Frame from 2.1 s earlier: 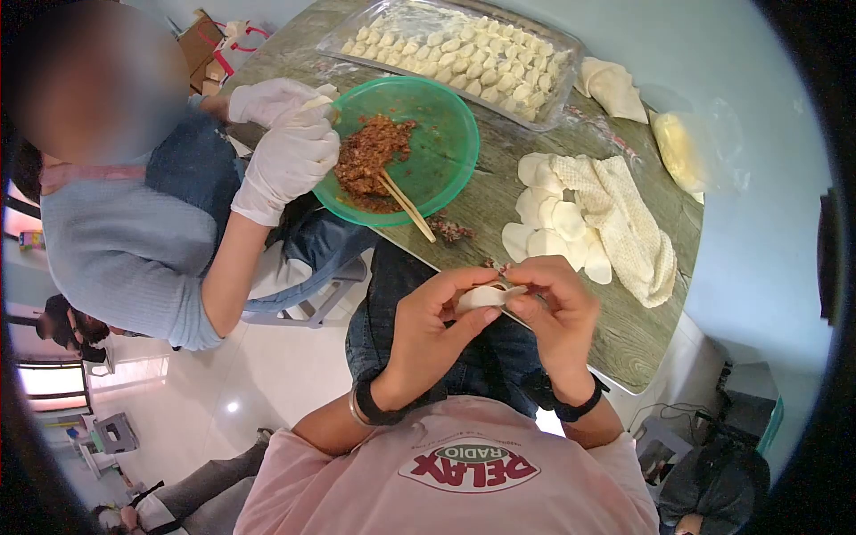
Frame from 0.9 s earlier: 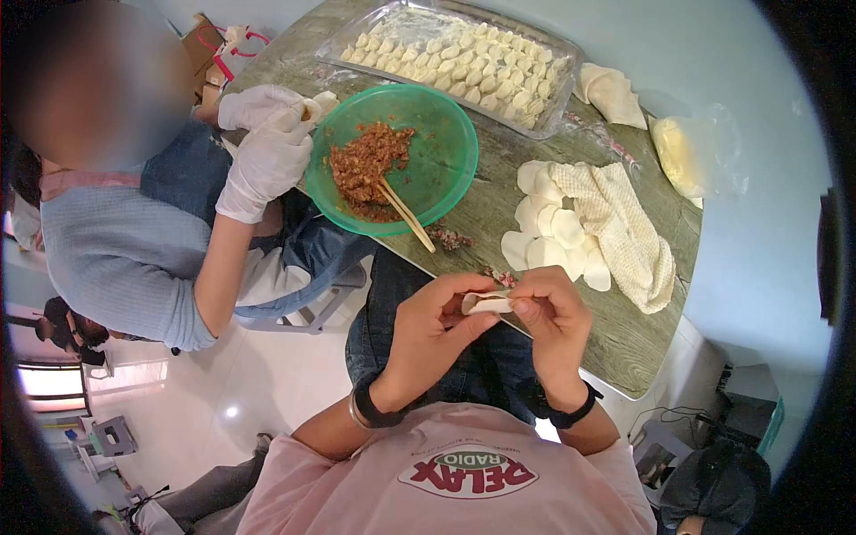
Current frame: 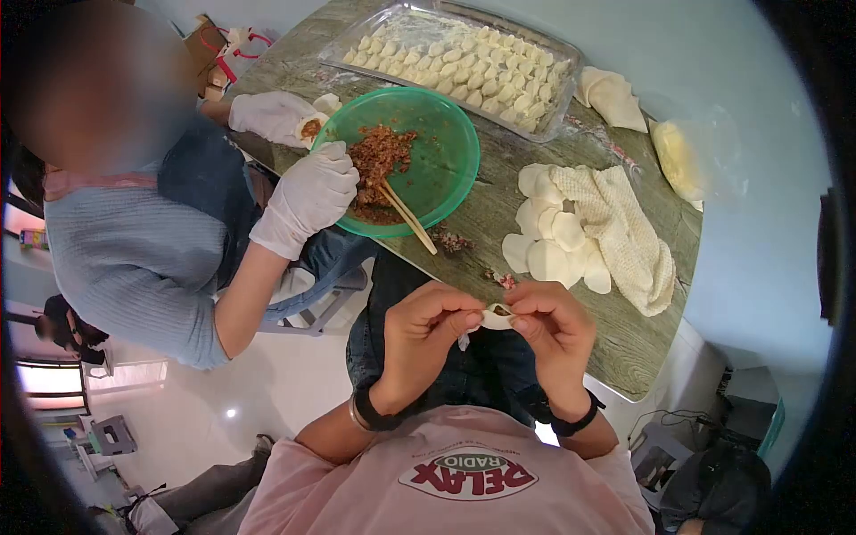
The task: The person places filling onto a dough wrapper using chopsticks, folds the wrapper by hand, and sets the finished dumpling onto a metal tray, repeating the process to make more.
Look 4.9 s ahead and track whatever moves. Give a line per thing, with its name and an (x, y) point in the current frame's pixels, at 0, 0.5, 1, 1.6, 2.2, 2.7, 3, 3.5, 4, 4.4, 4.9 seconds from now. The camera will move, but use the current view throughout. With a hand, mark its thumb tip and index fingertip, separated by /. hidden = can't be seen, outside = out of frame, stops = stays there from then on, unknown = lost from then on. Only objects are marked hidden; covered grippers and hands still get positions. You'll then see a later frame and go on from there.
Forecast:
folded white dumpling: (498, 317) (499, 324) (500, 321) (507, 325) (495, 315) (499, 306) (502, 319) (514, 330) (555, 330) (591, 335) (600, 350)
left hand: (474, 317)/(477, 303) (493, 326)/(491, 311) (499, 333)/(495, 300) (507, 315)/(520, 269) (485, 295)/(503, 283) (472, 276)/(511, 287) (485, 290)/(515, 299) (502, 294)/(529, 305) (579, 364)/(572, 309) (575, 346)/(583, 327) (586, 344)/(589, 342)
right hand: (513, 320)/(519, 310) (508, 329)/(518, 315) (516, 318)/(519, 307) (511, 307)/(510, 304) (505, 307)/(503, 294) (523, 276)/(493, 274) (506, 285)/(477, 296) (526, 299)/(503, 296) (613, 305)/(551, 280) (643, 324)/(613, 304) (644, 353)/(620, 312)

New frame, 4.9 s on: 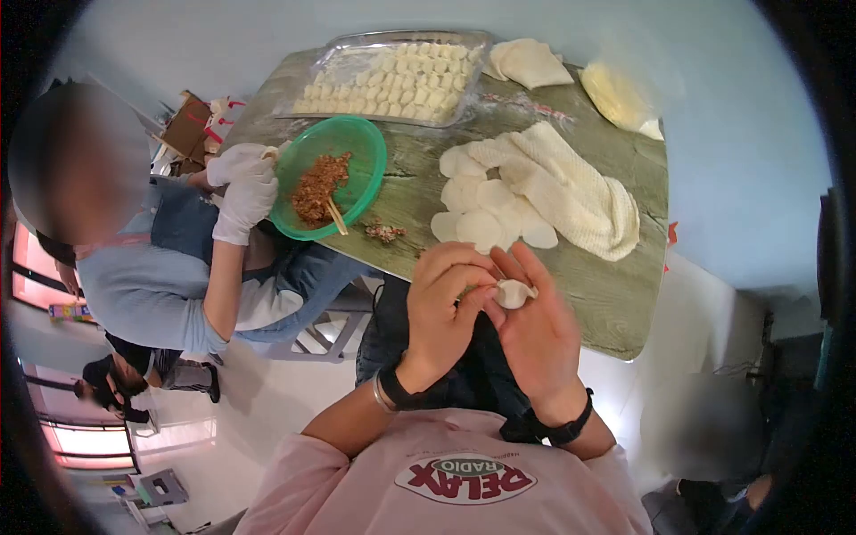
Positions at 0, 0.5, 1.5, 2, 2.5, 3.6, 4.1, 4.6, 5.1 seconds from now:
folded white dumpling: (512, 293) (495, 207) (370, 51) (380, 63) (360, 60) hidden hidden hidden hidden
round dough wrapper: (494, 195) (494, 195) hidden hidden hidden (493, 194) (484, 189) (425, 245) (393, 267)
cream textured towel: (567, 189) (567, 189) (567, 189) (567, 189) (567, 189) (567, 189) (567, 189) (587, 186) (564, 178)
left hand: (488, 288)/(486, 283) (427, 248)/(429, 233) (276, 189)/(273, 170) (248, 185)/(249, 169) (385, 219)/(396, 218) (411, 221)/(411, 213) (430, 220)/(429, 201) (414, 234)/(431, 228) (380, 256)/(397, 249)
right hand: (551, 281)/(520, 247) (486, 213)/(482, 190) (368, 54)/(367, 54) (383, 65)/(376, 62) (371, 48)/(359, 46) (492, 197)/(487, 179) (483, 190)/(483, 178) (524, 174)/(522, 161) (532, 168)/(534, 163)

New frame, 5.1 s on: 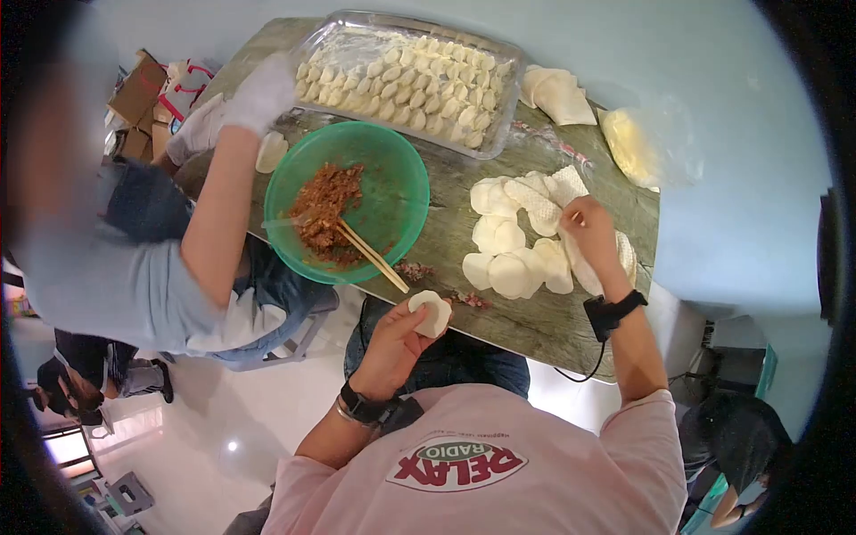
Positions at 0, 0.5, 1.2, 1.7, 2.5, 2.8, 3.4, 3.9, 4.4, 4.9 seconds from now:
round dough wrapper: (429, 314) (425, 319) (424, 315) (431, 317) (430, 321) (417, 327) (390, 326) (359, 310) (336, 298) (341, 281)
cream textured towel: (575, 221) (513, 227) (525, 223) (527, 215) (515, 230) (474, 226) stops
pair of wooden chopsticks: (373, 255) (373, 255) (373, 255) (373, 255) (373, 255) (373, 255) (381, 189) (390, 165) (380, 168) (393, 157)
left hand: (422, 307)/(436, 297) (418, 311)/(433, 303) (416, 310)/(431, 301) (423, 310)/(438, 302) (422, 314)/(437, 306) (407, 319)/(422, 310) (380, 323)/(397, 311) (339, 306)/(357, 289) (305, 289)/(318, 273) (309, 278)/(331, 257)
right hand: (564, 219)/(567, 216) (527, 224)/(527, 204) (556, 273)/(559, 257) (584, 235)/(589, 222) (537, 292)/(534, 280) (429, 282)/(400, 255) (352, 191)/(355, 193) (372, 150)/(372, 159) (364, 154)/(364, 166) (389, 135)/(381, 147)

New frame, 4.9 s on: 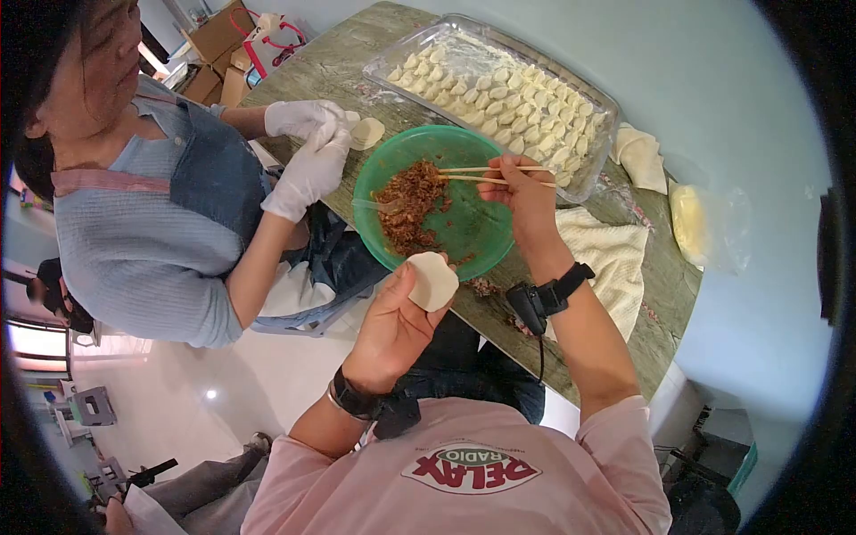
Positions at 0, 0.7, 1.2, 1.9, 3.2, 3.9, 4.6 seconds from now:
round dough wrapper: (432, 281) (450, 276) (470, 244) (494, 271) (449, 273) (466, 249) (503, 286)
pair of wooden chopsticks: (495, 175) (488, 175) (564, 224) (577, 270) (476, 179) (561, 221) (589, 283)
lump of minced meat filling: hidden (434, 169) (485, 200) (497, 276) (449, 273) (464, 247) (504, 287)
left hand: (403, 269)/(426, 255) (420, 258)/(455, 252) (441, 227)/(469, 223) (460, 246)/(500, 244) (419, 258)/(448, 250) (436, 230)/(465, 225) (474, 260)/(513, 261)
right hand: (505, 156)/(494, 165) (490, 158)/(481, 166) (604, 216)/(586, 215) (619, 250)/(598, 256) (477, 160)/(467, 168) (599, 209)/(576, 209) (633, 263)/(609, 272)

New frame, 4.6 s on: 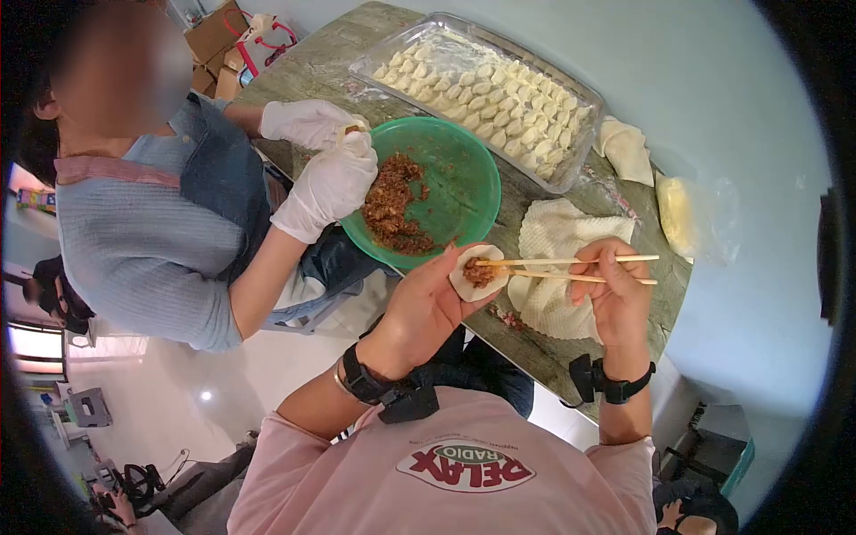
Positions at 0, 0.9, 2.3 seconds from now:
pair of wooden chopsticks: (567, 269) (575, 283) (583, 303)
lump of minced meat filling: (477, 272) (480, 283) (473, 289)
left hand: (448, 245)/(487, 247) (457, 257)/(493, 260) (441, 262)/(483, 258)
right hand: (610, 246)/(585, 256) (620, 264)/(595, 273) (632, 297)/(603, 298)

